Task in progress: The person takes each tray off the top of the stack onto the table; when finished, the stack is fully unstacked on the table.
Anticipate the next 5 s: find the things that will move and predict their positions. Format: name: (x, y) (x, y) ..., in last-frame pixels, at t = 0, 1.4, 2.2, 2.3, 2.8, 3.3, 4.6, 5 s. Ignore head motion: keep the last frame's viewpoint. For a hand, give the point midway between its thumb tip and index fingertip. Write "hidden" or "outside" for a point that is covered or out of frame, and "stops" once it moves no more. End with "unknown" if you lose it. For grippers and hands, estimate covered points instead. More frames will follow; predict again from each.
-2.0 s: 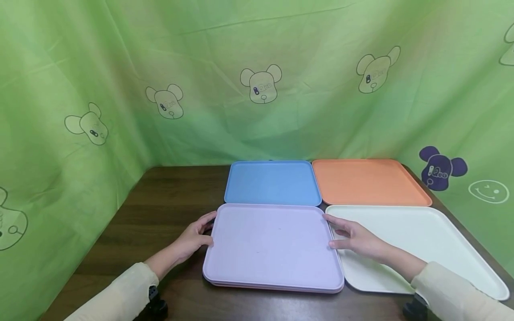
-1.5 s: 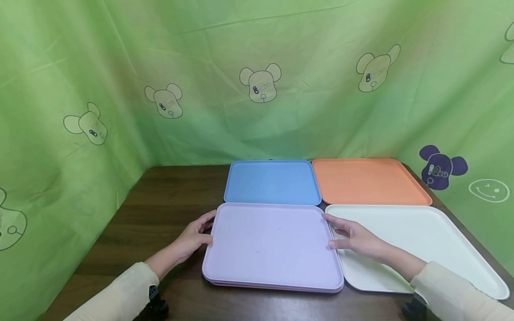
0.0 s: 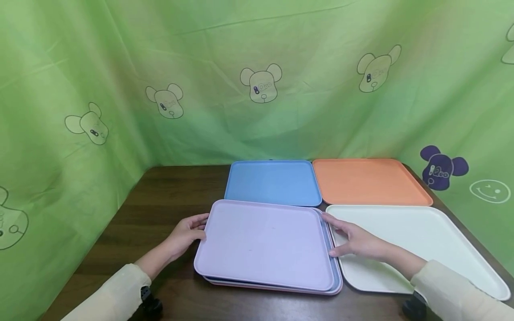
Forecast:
lavender plastic tray: (265, 242) (264, 240) (262, 237) (262, 236) (259, 232) (244, 210) (184, 183) (177, 185)
left hand: (223, 225) (221, 232) (218, 233) (217, 232) (214, 228) (201, 217) (146, 199) (141, 199)

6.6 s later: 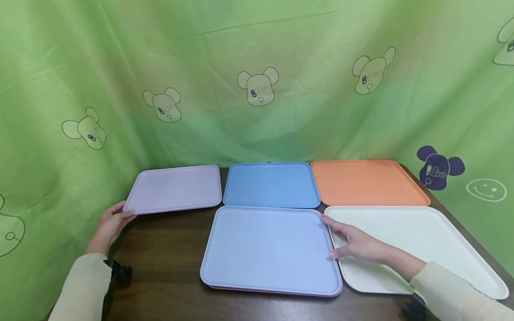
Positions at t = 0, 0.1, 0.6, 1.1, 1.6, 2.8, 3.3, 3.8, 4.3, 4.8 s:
left hand: (145, 206) (145, 207) (150, 207) (155, 205) (153, 205) (153, 204) (170, 204) (205, 212) (223, 223) (230, 227)

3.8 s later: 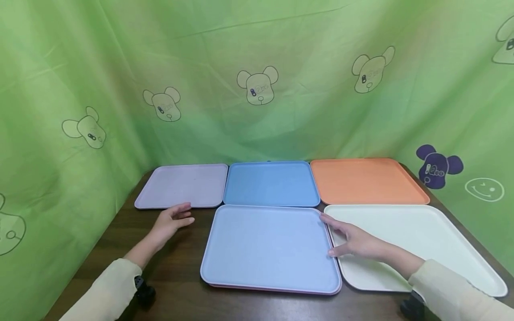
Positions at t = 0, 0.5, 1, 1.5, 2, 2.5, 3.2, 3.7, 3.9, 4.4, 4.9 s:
pale periwinkle-blue plastic tray: (270, 246) (270, 246) (270, 246) (270, 246) (270, 246) (269, 244) (269, 244) (265, 243) (258, 241) (234, 232) (204, 231)
left hand: (205, 211) (223, 222) (230, 226) (230, 227) (229, 227) (229, 224) (228, 223) (225, 220) (219, 218) (195, 216) (169, 220)

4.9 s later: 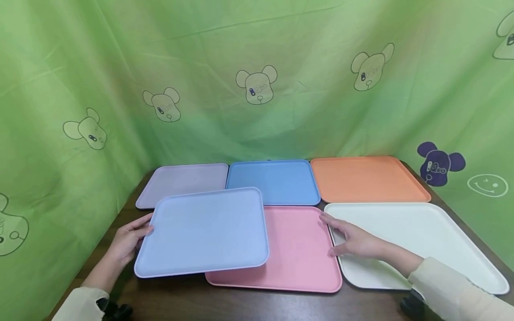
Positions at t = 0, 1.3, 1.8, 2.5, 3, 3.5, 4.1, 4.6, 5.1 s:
pale periwinkle-blue plastic tray: (204, 230) hidden hidden (156, 243) stops

